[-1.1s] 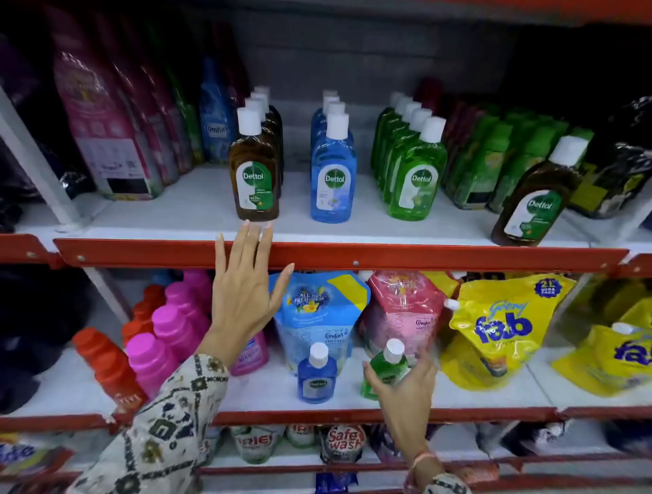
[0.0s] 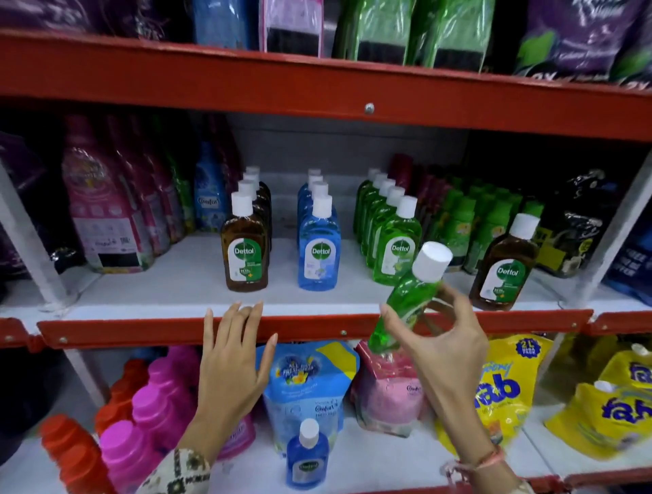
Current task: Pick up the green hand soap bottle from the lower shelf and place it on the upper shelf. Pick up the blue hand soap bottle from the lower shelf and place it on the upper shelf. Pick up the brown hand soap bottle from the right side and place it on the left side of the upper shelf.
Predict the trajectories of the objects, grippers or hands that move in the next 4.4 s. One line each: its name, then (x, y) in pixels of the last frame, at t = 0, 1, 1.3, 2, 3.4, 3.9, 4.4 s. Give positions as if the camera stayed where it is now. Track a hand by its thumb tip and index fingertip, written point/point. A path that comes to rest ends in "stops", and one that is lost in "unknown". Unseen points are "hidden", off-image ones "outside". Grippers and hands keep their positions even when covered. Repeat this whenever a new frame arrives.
green Dettol bottle: (410, 299) (413, 266) stops
blue Dettol bottle: (307, 457) (307, 457) (307, 457) (311, 454) (331, 267) stops
left hand: (271, 335)/(256, 308) (269, 337)/(254, 310) (267, 336)/(252, 311) (265, 333)/(254, 307) (269, 338)/(261, 301) (261, 327)/(243, 292) (259, 323)/(241, 299)
right hand: (382, 311)/(427, 284) (394, 273)/(446, 257) (348, 370)/(389, 346) (283, 460)/(325, 444) (308, 262)/(347, 255) (449, 286)/(511, 286) (474, 272)/(525, 279)

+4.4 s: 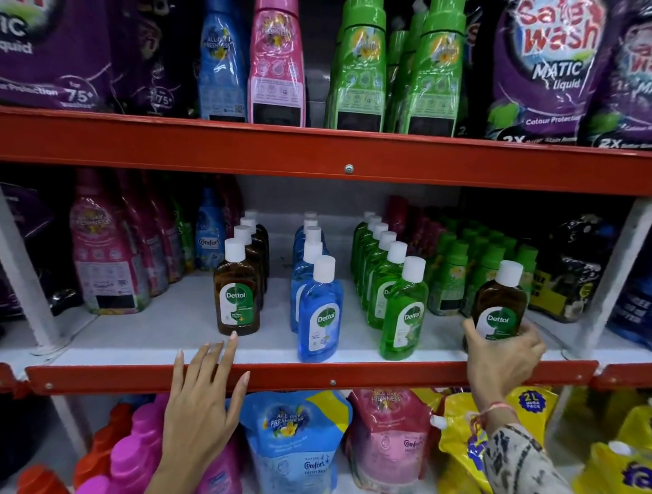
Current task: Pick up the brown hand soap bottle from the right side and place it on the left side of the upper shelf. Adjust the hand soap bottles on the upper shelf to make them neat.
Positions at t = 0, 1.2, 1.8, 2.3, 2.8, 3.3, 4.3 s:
brown Dettol bottle: (498, 310) (237, 310) (229, 311) stops
left hand: (245, 370)/(230, 343) (189, 369)/(185, 342) (178, 330)/(212, 315) (166, 340)/(190, 319) (286, 311)/(313, 321) (289, 307)/(300, 309) (384, 300)/(393, 314)
right hand: (469, 318)/(522, 326) (207, 326)/(259, 302) (237, 327)/(253, 325) (282, 327)/(273, 326) (347, 306)/(329, 333) (341, 310)/(327, 334) (436, 313)/(413, 321)

